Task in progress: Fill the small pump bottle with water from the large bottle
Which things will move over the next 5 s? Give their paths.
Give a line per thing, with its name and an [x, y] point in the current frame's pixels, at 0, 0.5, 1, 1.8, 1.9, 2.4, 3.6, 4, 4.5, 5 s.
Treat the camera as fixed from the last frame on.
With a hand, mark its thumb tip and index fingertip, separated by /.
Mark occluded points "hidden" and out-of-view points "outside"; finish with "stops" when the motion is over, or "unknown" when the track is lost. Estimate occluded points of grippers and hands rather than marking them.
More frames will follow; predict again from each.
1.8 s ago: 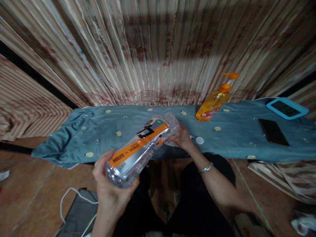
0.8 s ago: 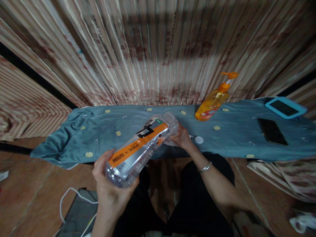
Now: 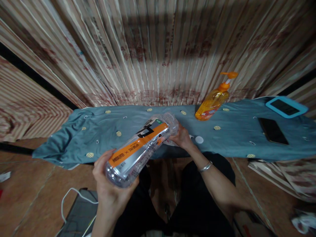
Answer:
left hand: [138, 172]/[110, 154] [137, 171]/[109, 154] [138, 171]/[110, 154] [139, 172]/[110, 155] [139, 171]/[110, 155] [139, 172]/[110, 154] [140, 172]/[110, 153] [143, 172]/[110, 154] [140, 170]/[109, 155] [144, 171]/[107, 153]

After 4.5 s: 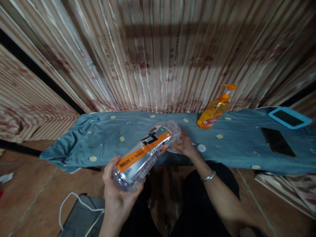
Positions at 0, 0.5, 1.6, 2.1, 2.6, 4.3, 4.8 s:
left hand: [143, 176]/[115, 159] [147, 177]/[113, 157] [147, 177]/[119, 158] [146, 177]/[117, 160] [146, 178]/[117, 160] [148, 179]/[111, 158] [148, 180]/[111, 158]

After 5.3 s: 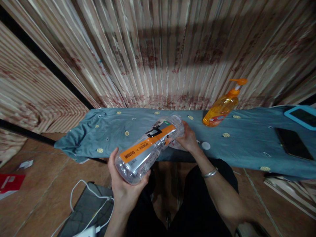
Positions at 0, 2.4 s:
large clear bottle with orange label: [147, 148] [156, 147]
left hand: [149, 170]/[117, 149] [154, 166]/[132, 148]

